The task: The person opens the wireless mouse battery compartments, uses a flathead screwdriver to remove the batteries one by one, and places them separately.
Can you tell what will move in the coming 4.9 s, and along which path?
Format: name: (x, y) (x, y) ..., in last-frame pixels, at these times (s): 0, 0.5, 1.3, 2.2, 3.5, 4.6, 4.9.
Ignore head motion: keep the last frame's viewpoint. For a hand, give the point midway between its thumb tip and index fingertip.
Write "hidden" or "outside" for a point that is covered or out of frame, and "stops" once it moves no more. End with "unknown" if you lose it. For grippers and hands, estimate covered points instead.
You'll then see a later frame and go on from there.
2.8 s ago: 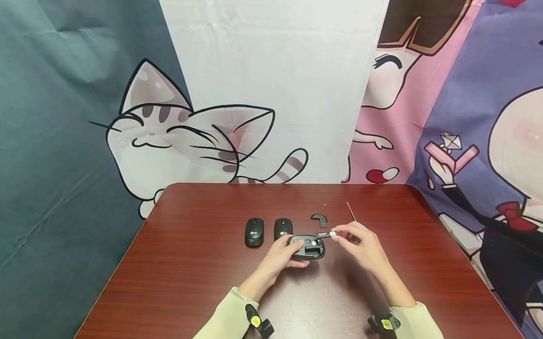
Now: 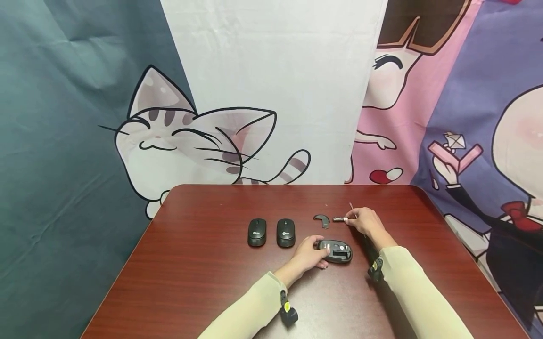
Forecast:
left hand: (328, 247) (329, 248) (319, 244) (284, 230) (285, 228) (284, 238) (284, 240)
right hand: (347, 221) (347, 220) (345, 217) (319, 218) (292, 228) (290, 239) (290, 240)

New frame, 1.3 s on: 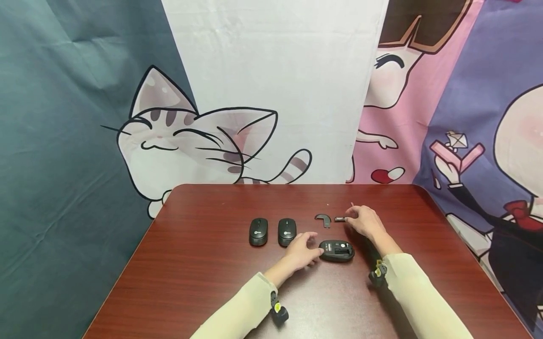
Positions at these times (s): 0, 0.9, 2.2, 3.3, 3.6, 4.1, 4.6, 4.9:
left hand: (321, 244) (285, 229) (286, 228) (286, 237) (286, 240) (286, 236) (285, 231) (288, 230)
right hand: (347, 217) (320, 218) (293, 228) (291, 239) (291, 239) (291, 237) (295, 231) (296, 232)

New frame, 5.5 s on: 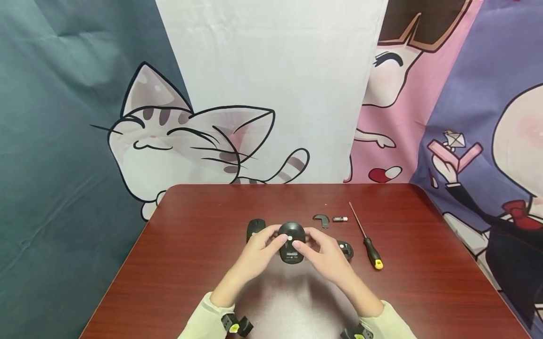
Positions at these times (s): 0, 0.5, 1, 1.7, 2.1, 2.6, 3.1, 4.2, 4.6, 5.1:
black wireless mouse: (292, 243) (295, 247) (296, 251) (295, 255) (296, 254) (295, 254) (293, 257) (290, 260) (288, 263) (287, 264)
curved black battery cover: (293, 229) (297, 229) (297, 233) (298, 236) (298, 235) (296, 235) (294, 239) (291, 237) (289, 224) (290, 216)
left hand: (287, 235) (290, 238) (291, 236) (290, 239) (292, 238) (293, 244) (291, 246) (288, 252) stops
right hand: (294, 241) (298, 241) (298, 246) (297, 251) (297, 250) (297, 249) (300, 242) (297, 244) (293, 229) (294, 220)

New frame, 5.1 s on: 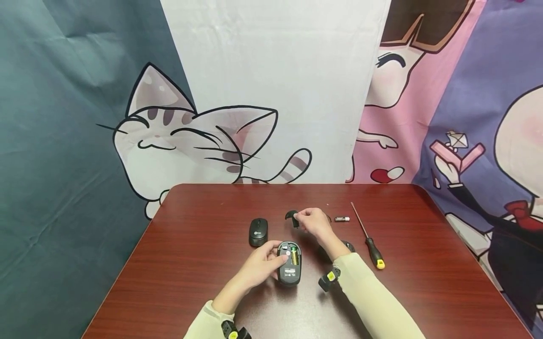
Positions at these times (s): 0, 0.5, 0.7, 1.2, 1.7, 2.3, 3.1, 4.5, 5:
black wireless mouse: (289, 263) (289, 264) (290, 264) (291, 265) (289, 265) (285, 259) (282, 254) (280, 248) (279, 249)
left hand: (287, 254) (286, 253) (288, 254) (289, 255) (288, 252) (285, 247) (280, 244) stops
right hand: (296, 219) (298, 223) (297, 225) (295, 223) (297, 218) (312, 208) (339, 218) (374, 241) (376, 249)

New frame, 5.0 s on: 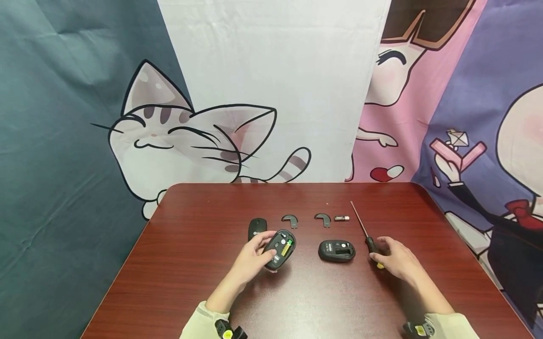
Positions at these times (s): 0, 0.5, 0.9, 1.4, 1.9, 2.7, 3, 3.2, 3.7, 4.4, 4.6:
black wireless mouse: (279, 250) (280, 250) (279, 251) (278, 248) (276, 245) (279, 242) (280, 241) (281, 241) (284, 240) stops
black and yellow screwdriver: (368, 238) (369, 239) (374, 232) (396, 216) (399, 210) (389, 225) (382, 230) (377, 232) (364, 236) (355, 243) (356, 243)
left hand: (276, 244) (277, 245) (276, 245) (275, 241) (273, 238) (276, 237) (278, 237) (279, 237) (281, 235) stops
right hand: (376, 249) (374, 254) (383, 243) (413, 215) (430, 208) (421, 211) (412, 217) (408, 220) (393, 231) (382, 240) (382, 241)

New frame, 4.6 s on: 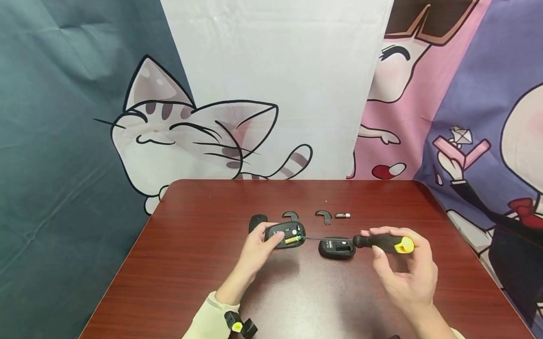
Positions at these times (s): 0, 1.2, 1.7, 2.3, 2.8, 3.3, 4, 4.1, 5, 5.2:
black and yellow screwdriver: (355, 241) (357, 239) (368, 235) (367, 235) (362, 239) (357, 242) (362, 234) (362, 231) (362, 215) (364, 215)
right hand: (382, 240) (382, 237) (399, 230) (396, 230) (388, 235) (382, 240) (389, 232) (389, 230) (385, 222) (385, 223)

